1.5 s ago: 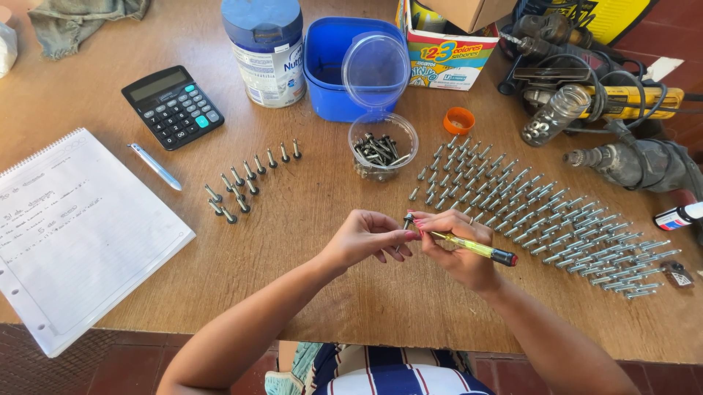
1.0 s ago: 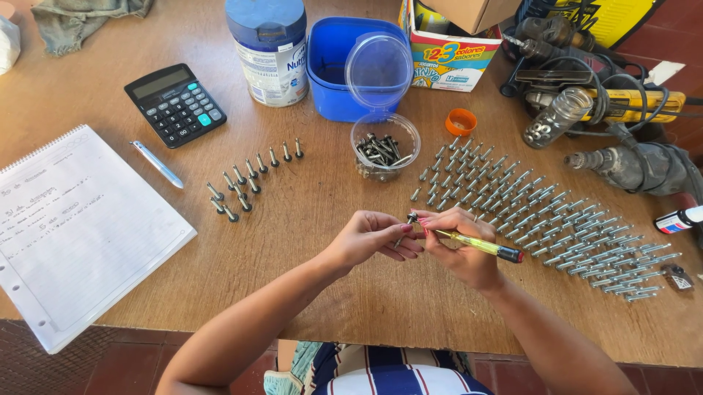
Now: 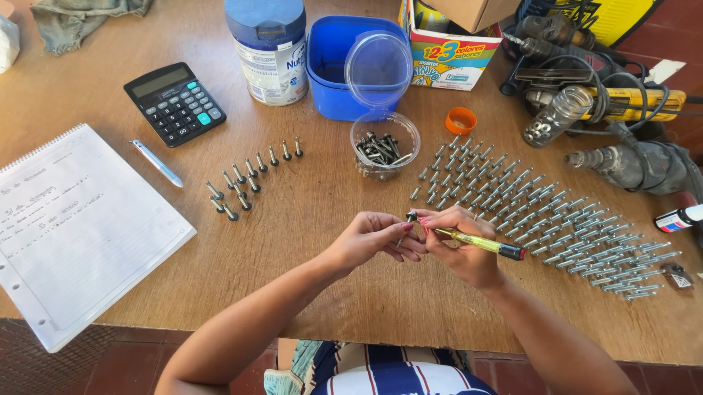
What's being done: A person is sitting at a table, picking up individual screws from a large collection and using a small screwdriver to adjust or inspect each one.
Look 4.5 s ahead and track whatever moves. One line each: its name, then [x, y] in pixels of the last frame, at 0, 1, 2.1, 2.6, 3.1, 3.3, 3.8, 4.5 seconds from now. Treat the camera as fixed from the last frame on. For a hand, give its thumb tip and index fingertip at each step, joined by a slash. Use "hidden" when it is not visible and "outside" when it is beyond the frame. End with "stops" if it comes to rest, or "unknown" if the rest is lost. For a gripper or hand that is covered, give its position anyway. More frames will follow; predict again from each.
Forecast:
hex-head screw with black washer: [406, 227] [406, 228] [407, 226] [408, 228] [409, 225] [405, 221] [407, 222] [400, 209]
left hand: [413, 225]/[419, 239] [410, 226]/[421, 241] [415, 236]/[411, 239] [414, 230]/[420, 237] [406, 224]/[419, 235] [405, 219]/[418, 228] [408, 224]/[419, 230] [406, 218]/[403, 211]

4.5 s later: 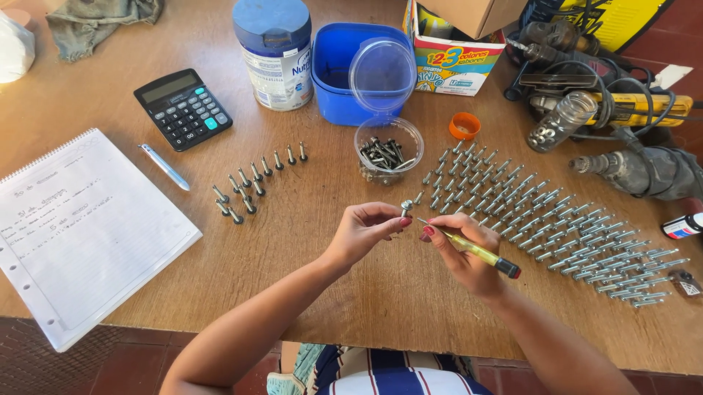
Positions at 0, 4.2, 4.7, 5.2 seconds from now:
yellow-handled small screwdriver: [475, 248] hidden [498, 232] [479, 249]
hex-head screw with black washer: [302, 151] [302, 151] [324, 153] [346, 155]
left hand: [408, 222]/[406, 216] [366, 190]/[360, 175] [320, 156]/[324, 138] [307, 155]/[312, 133]
right hand: [430, 228]/[431, 227] outside [453, 201]/[455, 183] [436, 223]/[439, 205]

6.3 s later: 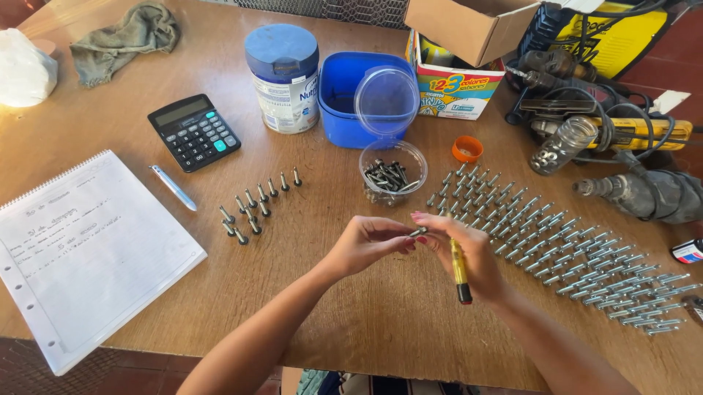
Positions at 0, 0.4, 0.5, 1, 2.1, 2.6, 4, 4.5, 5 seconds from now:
yellow-handled small screwdriver: [458, 263] [459, 268] [464, 268] [484, 245] [477, 262] [477, 264] [474, 272] stops
hex-head screw with black washer: [413, 234] [406, 249] [405, 247] [400, 238] [401, 247] [399, 249] [405, 245] stops
left hand: [411, 243]/[417, 232] [412, 239]/[418, 241] [410, 238]/[416, 241] [404, 230]/[410, 232] [406, 236]/[411, 242] [405, 238]/[406, 245] [411, 244]/[412, 247] stops
right hand: [422, 237]/[415, 221] [420, 243]/[407, 228] [427, 237]/[413, 221] [437, 227]/[430, 218] [417, 247]/[426, 246] [416, 248]/[425, 247] [416, 249]/[423, 249] stops

